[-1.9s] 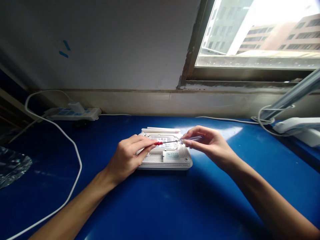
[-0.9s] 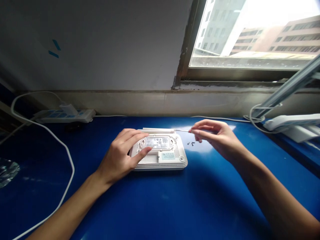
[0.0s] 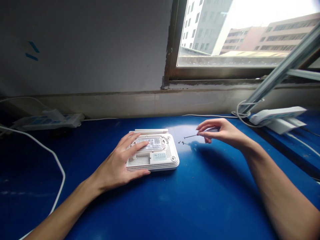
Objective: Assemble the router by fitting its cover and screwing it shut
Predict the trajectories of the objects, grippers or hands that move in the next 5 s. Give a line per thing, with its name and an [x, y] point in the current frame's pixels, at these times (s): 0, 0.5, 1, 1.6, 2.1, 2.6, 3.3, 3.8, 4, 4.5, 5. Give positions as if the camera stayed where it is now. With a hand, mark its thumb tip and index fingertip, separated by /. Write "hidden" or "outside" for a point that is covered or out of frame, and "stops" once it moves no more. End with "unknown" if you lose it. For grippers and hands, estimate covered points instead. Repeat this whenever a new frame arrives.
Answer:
clear-handled screwdriver: [201, 133] [188, 135] [187, 135] [183, 126] [172, 127] [169, 127] [169, 129] [172, 128] [170, 128] [169, 130] [169, 131]
small black screw: [185, 138] [168, 138] [169, 138] [170, 136] hidden hidden hidden hidden hidden hidden hidden
left hand: [145, 170]/[147, 143] [145, 171]/[147, 143] [146, 171]/[148, 143] [146, 173]/[148, 143] stops
right hand: [198, 134]/[197, 132] [184, 136]/[184, 134] [183, 136]/[184, 135] [182, 132]/[178, 129] [169, 129]/[162, 126] [168, 125]/[164, 113] [169, 125]/[162, 118] [171, 124]/[167, 116] [173, 123]/[166, 113] [173, 125]/[167, 115] [171, 125]/[165, 117]

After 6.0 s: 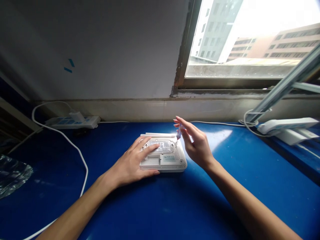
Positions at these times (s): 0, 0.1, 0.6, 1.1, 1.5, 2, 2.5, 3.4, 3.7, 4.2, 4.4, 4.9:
white router: [162, 153] [162, 153] [162, 153] [162, 153] [162, 153] [162, 153] [162, 153] [162, 153] [162, 153] [161, 153] [160, 151] [152, 147]
clear-handled screwdriver: [179, 133] [178, 135] [179, 134] [180, 134] [178, 134] [180, 134] [179, 134] [180, 133] [181, 132] [197, 131] [195, 133] [196, 129]
small red magnetizer ring: [178, 138] [178, 139] [178, 138] [179, 138] [177, 138] [178, 138] [178, 138] hidden hidden hidden hidden [191, 138]
right hand: [181, 129]/[175, 119] [179, 130]/[174, 121] [178, 130]/[175, 122] [178, 129]/[176, 122] [176, 130]/[173, 122] [179, 131]/[176, 122] [178, 133]/[174, 122] [177, 136]/[177, 124] [177, 135]/[179, 121] [190, 134]/[194, 123] [188, 136]/[191, 125] [190, 128]/[196, 118]

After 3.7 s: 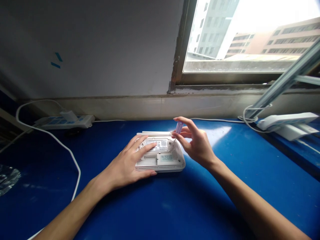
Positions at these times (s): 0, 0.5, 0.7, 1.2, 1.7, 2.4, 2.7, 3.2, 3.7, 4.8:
white router: [158, 153] [158, 153] [157, 151] [148, 147] [150, 148] stops
clear-handled screwdriver: [178, 130] [195, 128] [193, 131] [194, 127] [181, 134] [179, 136] [168, 146] [171, 146] [173, 147] [169, 145]
small red magnetizer ring: hidden hidden hidden [189, 136] [175, 143] [173, 144] [172, 146] [170, 149] [168, 153] [166, 152]
small black screw: hidden [189, 147] [189, 147] [183, 147] [165, 156] [164, 156] hidden hidden hidden hidden
left hand: [154, 172]/[156, 145] [148, 172]/[154, 147] [153, 170]/[153, 145] [147, 154]/[147, 146] [142, 150]/[142, 136] stops
right hand: [174, 133]/[176, 119] [188, 132]/[192, 120] [186, 134]/[189, 122] [188, 126]/[194, 115] [173, 136]/[182, 123] [172, 139]/[181, 124] [163, 153]/[164, 133] [167, 146]/[163, 135] [170, 143]/[165, 134] [174, 142]/[163, 131]

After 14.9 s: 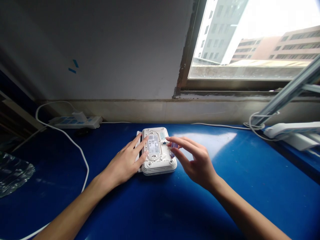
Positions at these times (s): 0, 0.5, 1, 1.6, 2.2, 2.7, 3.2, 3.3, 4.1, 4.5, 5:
clear-handled screwdriver: [174, 149] [174, 149] [174, 150] [175, 150] [174, 149] [173, 153] [172, 151] [172, 152] [171, 153] [189, 138] [198, 134]
right hand: [172, 149]/[166, 139] [169, 152]/[167, 142] [169, 152]/[165, 144] [169, 153]/[167, 145] [172, 152]/[169, 141] [171, 158]/[164, 150] [167, 156]/[164, 142] [169, 158]/[163, 145] [171, 156]/[162, 146] [182, 141]/[188, 128] [191, 135]/[196, 125]

